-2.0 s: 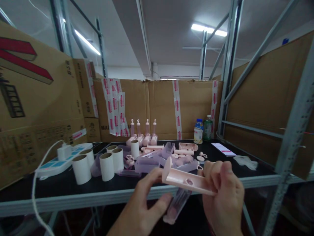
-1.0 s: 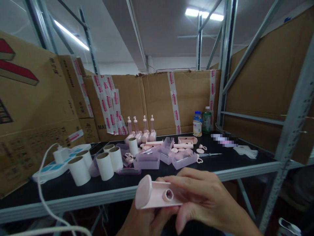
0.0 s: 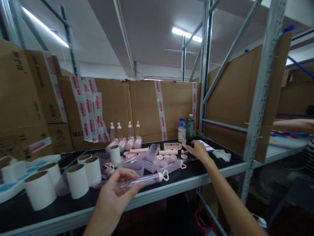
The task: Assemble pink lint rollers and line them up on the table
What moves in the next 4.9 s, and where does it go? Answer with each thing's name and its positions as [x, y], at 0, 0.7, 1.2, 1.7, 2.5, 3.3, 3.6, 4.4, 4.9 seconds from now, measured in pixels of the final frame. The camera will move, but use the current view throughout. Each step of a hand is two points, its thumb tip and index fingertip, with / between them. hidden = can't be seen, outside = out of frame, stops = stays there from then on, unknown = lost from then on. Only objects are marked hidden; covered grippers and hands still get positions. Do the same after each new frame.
clear purple handle tube: [140, 182] [147, 184] [139, 180] [133, 176] [133, 180] hidden hidden hidden hidden
pink heart-loop cap: [163, 176] [159, 180] [178, 171] hidden hidden hidden hidden hidden hidden
pink roller frame: [138, 140] [138, 140] [138, 140] [138, 140] [138, 140] [138, 140] [137, 141] [155, 153] [203, 138]
clear purple handle tube: [138, 132] [138, 132] [138, 132] [138, 132] [138, 132] [138, 132] [137, 133] [161, 138] [220, 134]
pink heart-loop cap: [138, 124] [138, 124] [138, 124] [138, 124] [138, 124] [138, 124] [138, 125] [169, 122] [241, 130]
translucent purple roller cover: [138, 144] [138, 144] [138, 144] [138, 144] [138, 144] [138, 144] [135, 148] [145, 181] [145, 159]
white adhesive roll: hidden hidden hidden hidden hidden hidden hidden [143, 166] [195, 139]
left hand: [143, 181]/[134, 180] [148, 188]/[154, 176] unknown
right hand: [187, 142]/[191, 145] [155, 171]/[154, 184] [182, 153]/[172, 169] [179, 145]/[180, 146] [196, 156]/[196, 156] [139, 134]/[140, 132] [133, 121]/[135, 120] [160, 135]/[160, 129] [224, 132]/[227, 129]

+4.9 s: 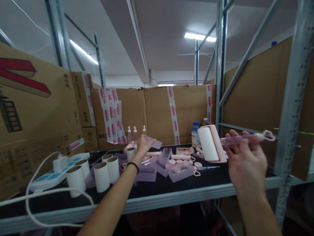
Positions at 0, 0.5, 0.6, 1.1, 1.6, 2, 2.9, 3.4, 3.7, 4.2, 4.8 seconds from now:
pink roller frame: [218, 143] [207, 149] [201, 148] [152, 167] [161, 188] [163, 191] [172, 200] [162, 191] [174, 189] [182, 201] [182, 204]
clear purple handle tube: [238, 140] [226, 144] [220, 144] [167, 158] hidden hidden hidden [176, 214] [192, 213] hidden hidden
pink heart-loop cap: [265, 136] [251, 140] [243, 141] [185, 149] hidden hidden hidden hidden [206, 232] hidden hidden
translucent purple roller cover: [158, 162] [158, 148] stops
white adhesive roll: [208, 144] [201, 147] [196, 147] [146, 170] [147, 192] [146, 192] [149, 204] [132, 193] [133, 193] [148, 203] [150, 207]
round pink roll end plug: hidden hidden hidden hidden hidden hidden hidden [132, 188] [133, 174] [156, 200] [157, 204]
right hand: [242, 138]/[245, 135] [235, 140]/[235, 137] [230, 140]/[230, 137] [177, 155]/[174, 160] [148, 195]/[148, 178] [142, 203]/[155, 189] [145, 211]/[165, 200] [160, 169]/[169, 182] [164, 174]/[167, 179] [154, 209]/[147, 194] [157, 216]/[154, 214]

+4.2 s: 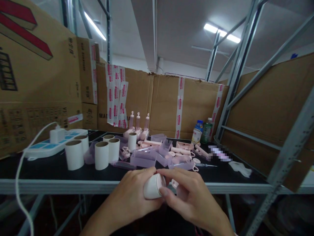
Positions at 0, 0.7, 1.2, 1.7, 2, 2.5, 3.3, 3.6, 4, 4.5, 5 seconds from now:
pink roller frame: [180, 190] [177, 194] [175, 196] [178, 189] [154, 200] hidden hidden [156, 194] hidden hidden hidden
white adhesive roll: [152, 187] [152, 191] [153, 193] [126, 169] [125, 168] [123, 174] hidden hidden [129, 155] [147, 135] [149, 145]
round pink roll end plug: [161, 186] [161, 189] [162, 192] [169, 171] [140, 187] hidden hidden hidden hidden hidden hidden
round pink roll end plug: hidden hidden hidden hidden [137, 178] [135, 187] [134, 195] [139, 190] [179, 129] hidden hidden
left hand: [161, 198]/[159, 188] [158, 202]/[153, 196] [155, 203]/[151, 197] [133, 150]/[134, 161] [113, 154]/[125, 155] [116, 159]/[127, 165] unknown
right hand: [161, 194]/[155, 178] [162, 200]/[159, 198] [167, 203]/[159, 192] [166, 182]/[166, 166] [144, 197]/[141, 176] [138, 196]/[139, 180] [133, 199]/[141, 193] [136, 199]/[143, 190] [178, 131]/[180, 128] [174, 147]/[175, 144] [178, 137]/[178, 132]

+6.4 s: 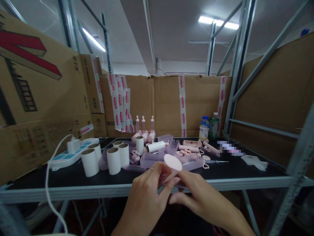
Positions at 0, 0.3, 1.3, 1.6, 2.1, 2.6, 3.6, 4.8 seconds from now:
pink roller frame: [171, 168] [183, 159] [171, 178] [170, 178] [216, 142] [210, 152] stops
clear purple handle tube: hidden hidden hidden hidden [155, 167] [160, 162] [166, 182] hidden
pink heart-loop cap: hidden hidden hidden hidden hidden [182, 158] [195, 170] [219, 161]
left hand: [175, 177]/[171, 175] [152, 166]/[151, 151] [175, 184]/[178, 182] [176, 185]/[178, 186] [160, 165]/[161, 163] [162, 163]/[155, 160] [175, 178]/[170, 189] [182, 130]/[179, 128]
right hand: [171, 195]/[165, 181] [180, 172]/[176, 175] [177, 192]/[171, 175] [175, 193]/[170, 174] [217, 146]/[218, 141] [211, 151]/[216, 151] [199, 151]/[192, 170] [220, 149]/[218, 153]

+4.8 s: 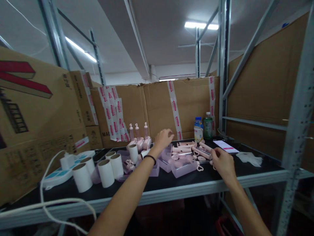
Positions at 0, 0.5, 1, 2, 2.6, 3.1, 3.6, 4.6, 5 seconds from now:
pink roller frame with heart handle: [147, 135] [148, 134] [150, 125] [158, 147] [223, 149] [246, 146] [229, 144] [156, 176] [163, 181]
translucent purple roller cover: [147, 145] [147, 144] [151, 136] [163, 174] [156, 166] [176, 133] [174, 137] [171, 145] [171, 145]
white adhesive roll: hidden hidden hidden [163, 170] [196, 152] [214, 145] [200, 146] [150, 187] [154, 183]
round pink roll end plug: hidden hidden hidden hidden hidden hidden hidden [154, 177] [159, 181]
left hand: [174, 135]/[172, 133] [153, 127]/[149, 127] [151, 118]/[148, 119] [146, 165]/[150, 158] [161, 166]/[155, 159] [177, 126]/[174, 125] unknown
right hand: [213, 150]/[211, 154] [214, 149]/[212, 152] [215, 148]/[212, 151] [162, 172]/[172, 157] [220, 143]/[211, 145] [244, 136]/[234, 140] [224, 137]/[215, 139] [156, 196]/[155, 170] [149, 192]/[155, 176]

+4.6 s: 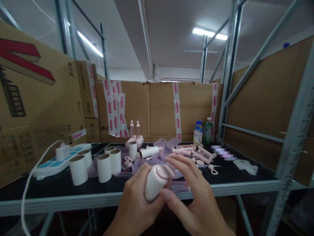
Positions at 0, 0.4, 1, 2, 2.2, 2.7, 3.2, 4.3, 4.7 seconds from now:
pink roller frame with heart handle: [164, 173] [170, 179] [186, 194] [177, 206] [175, 205] hidden hidden [257, 196] [238, 175]
white adhesive roll: [155, 184] [160, 180] [171, 202] [169, 209] [168, 207] [167, 207] [166, 217] [130, 176] [134, 174]
round pink roll end plug: [159, 174] [165, 179] hidden [174, 208] [173, 206] hidden hidden [217, 162] hidden
left hand: [167, 184]/[162, 177] [161, 186]/[163, 168] [172, 204]/[177, 194] [177, 211]/[174, 200] [175, 210]/[174, 200] [170, 210]/[171, 201] [171, 205]/[168, 206] [125, 162]/[128, 164] [127, 167]/[132, 162]
right hand: [164, 192]/[164, 166] [157, 188]/[163, 173] [175, 185]/[176, 198] [179, 194]/[170, 198] [177, 192]/[173, 205] [174, 191]/[177, 209] [165, 191]/[177, 205] [220, 161]/[227, 173] [207, 163]/[215, 170]

